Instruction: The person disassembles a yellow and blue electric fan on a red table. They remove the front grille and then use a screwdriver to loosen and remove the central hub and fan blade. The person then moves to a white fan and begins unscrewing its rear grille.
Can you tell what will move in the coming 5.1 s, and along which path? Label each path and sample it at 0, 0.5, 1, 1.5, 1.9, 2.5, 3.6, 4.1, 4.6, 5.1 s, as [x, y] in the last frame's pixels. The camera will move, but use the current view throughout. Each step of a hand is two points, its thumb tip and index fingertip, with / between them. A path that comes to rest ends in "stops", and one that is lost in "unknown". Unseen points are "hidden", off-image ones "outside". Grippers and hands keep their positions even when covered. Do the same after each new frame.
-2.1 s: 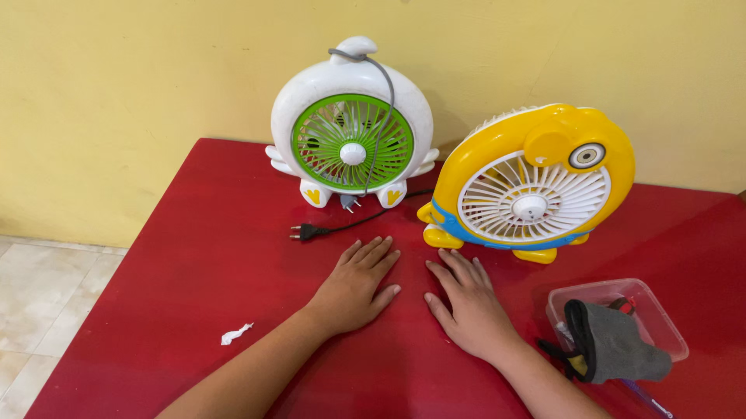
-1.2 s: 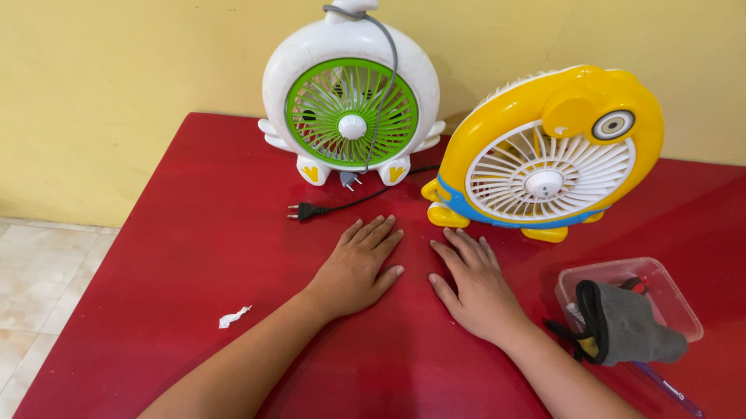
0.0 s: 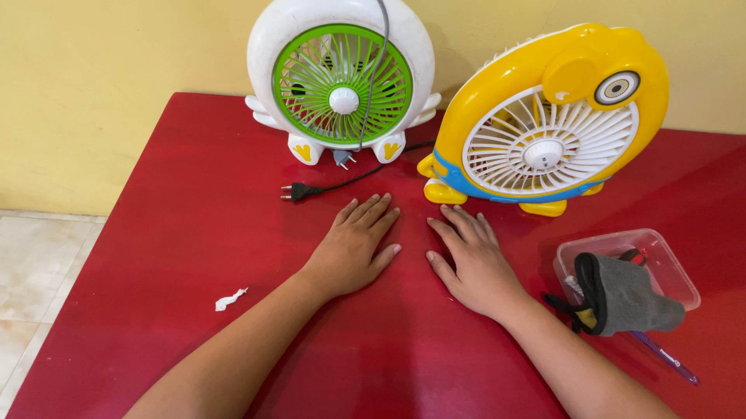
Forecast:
yellow and blue fan: [545, 128] [545, 128] [545, 128] [545, 128] [545, 128] [532, 141] [434, 304] [431, 307] [432, 311] [426, 303]
white front fan grille: [548, 144] [548, 144] [548, 144] [548, 144] [548, 144] [531, 152] [435, 272] [430, 265] stops
round white hub cap: [543, 155] [543, 155] [543, 155] [543, 155] [543, 155] [530, 158] [437, 261] [439, 271] [442, 266] [439, 259]
left hand: [397, 248]/[395, 208] [397, 248]/[395, 208] [397, 249]/[395, 209] [395, 249]/[394, 212] [392, 238]/[387, 193] [453, 168]/[431, 116] [350, 296]/[328, 292] [351, 314]/[313, 245] [413, 251]/[433, 208] [416, 246]/[434, 218]
right hand: [431, 255]/[433, 220] [431, 256]/[433, 221] [430, 257]/[434, 222] [430, 267]/[428, 230] [467, 251]/[465, 223] [575, 170]/[651, 111] [491, 286]/[519, 252] [429, 291]/[440, 240] [430, 282]/[448, 248] [426, 278]/[443, 246]

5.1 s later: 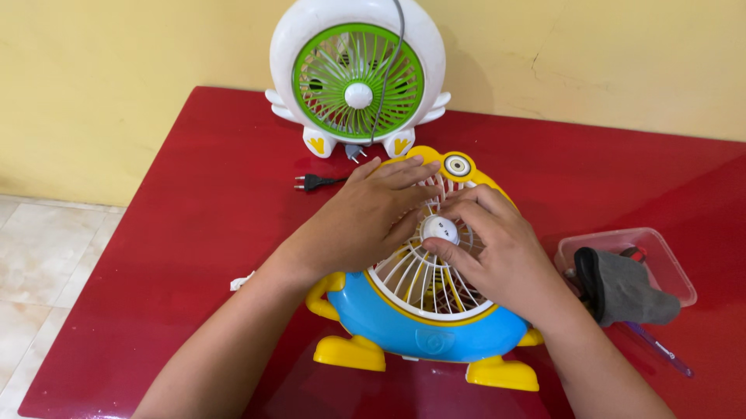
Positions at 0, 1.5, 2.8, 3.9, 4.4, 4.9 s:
yellow and blue fan: [428, 265] [424, 256] [431, 247] [439, 241] [432, 242] [417, 250]
round white hub cap: [439, 232] [420, 224] stops
grey and black cloth: [622, 290] [597, 271] [679, 234] [661, 252] stops
purple toothbrush: [656, 346] [656, 346] [656, 346] [573, 355] [576, 374] [644, 274]
left hand: [419, 218]/[436, 194] [408, 219]/[425, 189] [409, 213]/[429, 183] [413, 211]/[433, 183] [410, 207]/[425, 178] [399, 207]/[416, 183]
right hand: [427, 246]/[443, 218] [566, 301]/[582, 248] [703, 246]/[732, 245] [535, 327]/[559, 301] [562, 380]/[576, 354] [644, 283]/[639, 271]

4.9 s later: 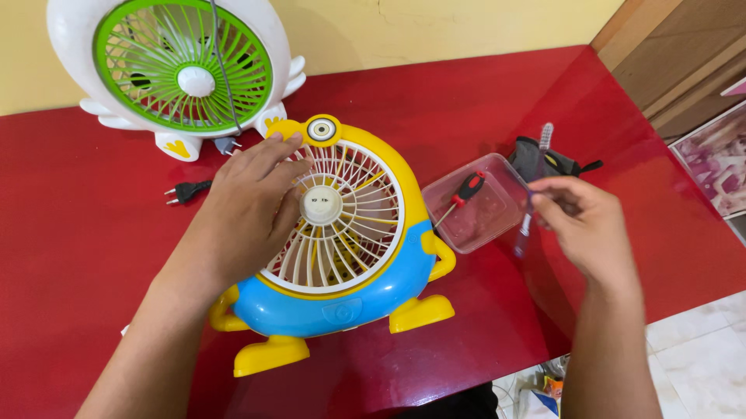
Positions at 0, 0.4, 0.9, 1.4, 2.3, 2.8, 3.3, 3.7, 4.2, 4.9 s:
yellow and blue fan: [324, 235] [325, 234] [329, 239] [336, 247] stops
round white hub cap: [321, 204] [321, 204] [321, 204] [337, 215] [345, 209] stops
purple toothbrush: [533, 196] [503, 204] [507, 215] stops
left hand: [295, 195]/[307, 164] [295, 195]/[304, 165] [298, 201]/[305, 171] [302, 209]/[313, 173] [313, 203]/[323, 174] stops
right hand: [536, 203]/[531, 193] [500, 206]/[503, 196] [458, 202]/[458, 183] [308, 240]/[308, 180] [330, 238]/[334, 198] [338, 232]/[337, 202] [334, 234]/[333, 195] [326, 232]/[341, 193] [335, 229]/[339, 198] [348, 224]/[336, 208]

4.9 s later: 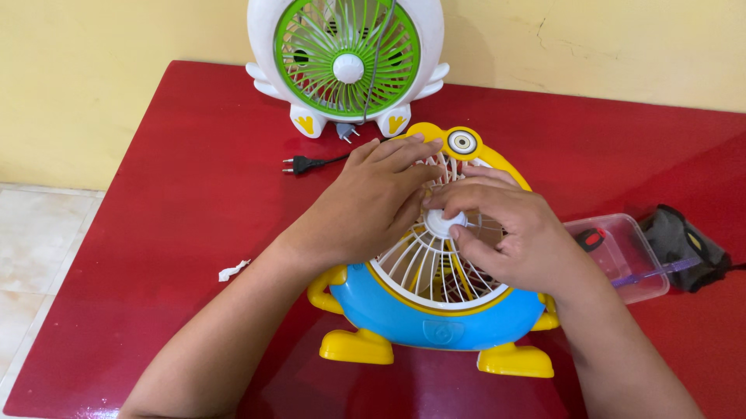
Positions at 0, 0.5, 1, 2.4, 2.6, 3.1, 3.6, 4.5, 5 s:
right hand: [453, 232]/[448, 214] [431, 237]/[458, 187] [439, 231]/[448, 196] [445, 230]/[453, 194] [453, 233]/[449, 200] [463, 228]/[437, 208] [458, 226]/[442, 222] [443, 233]/[445, 198] [457, 235]/[435, 213]

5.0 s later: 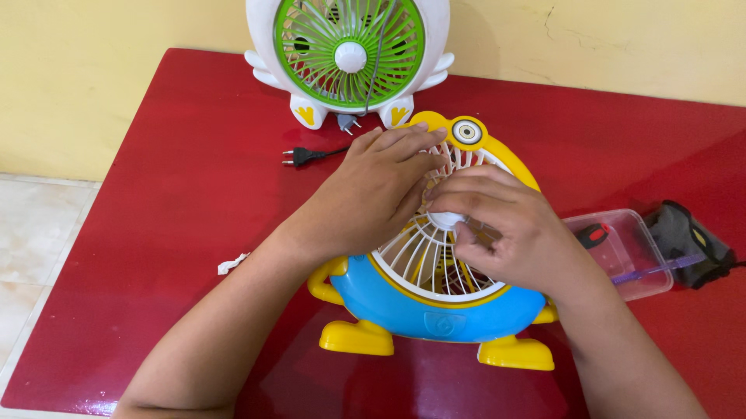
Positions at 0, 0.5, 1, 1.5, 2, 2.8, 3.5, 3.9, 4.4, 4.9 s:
yellow and blue fan: [442, 242] [441, 242] [441, 241] [442, 242] [443, 241] [445, 255] [441, 264] stops
round white hub cap: [446, 213] [443, 206] [446, 205] [449, 210] [450, 207] [451, 221] [450, 229] stops
left hand: [428, 191]/[442, 163] [420, 189]/[440, 165] [421, 189]/[442, 161] [424, 192]/[441, 167] [423, 191]/[445, 165] [423, 205]/[440, 182] [421, 213]/[440, 186] [421, 209]/[440, 182] [419, 208]/[442, 187] [427, 210]/[442, 187]
right hand: [459, 231]/[437, 207] [469, 224]/[441, 222] [471, 227]/[463, 213] [452, 232]/[441, 201] [441, 233]/[452, 176] [452, 238]/[448, 198] [463, 231]/[467, 203] [454, 245]/[454, 191] [434, 243]/[451, 204] [464, 255]/[446, 234]

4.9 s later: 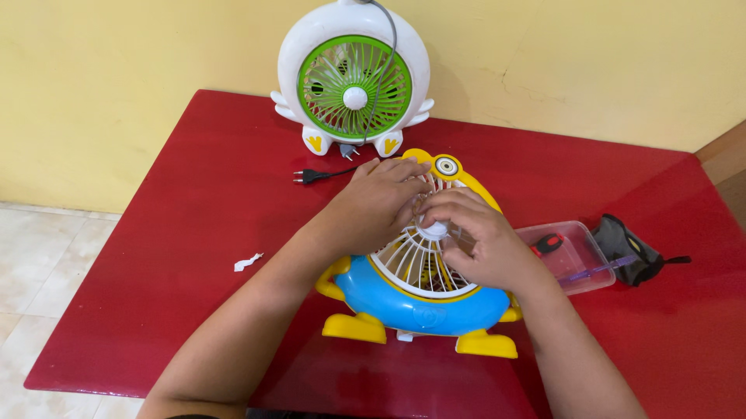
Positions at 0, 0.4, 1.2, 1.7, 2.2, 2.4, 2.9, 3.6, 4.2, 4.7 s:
round white hub cap: [432, 225] [434, 221] [553, 248] [540, 266] hidden hidden hidden hidden hidden hidden
left hand: [415, 209]/[427, 192] [413, 209]/[427, 192] [429, 227]/[434, 210] [432, 222]/[440, 205] [431, 224]/[440, 208] [432, 224]/[442, 204] [434, 229]/[435, 216] [436, 232]/[441, 218] [440, 228]/[443, 212] [431, 196]/[438, 191]
right hand: [444, 244]/[430, 225] [441, 237]/[449, 224] [534, 245]/[544, 232] [541, 253]/[548, 236] [469, 267]/[477, 249] [463, 269]/[476, 255] [467, 276]/[472, 268] [468, 273]/[476, 268] [467, 272]/[473, 266] [472, 273]/[479, 269]

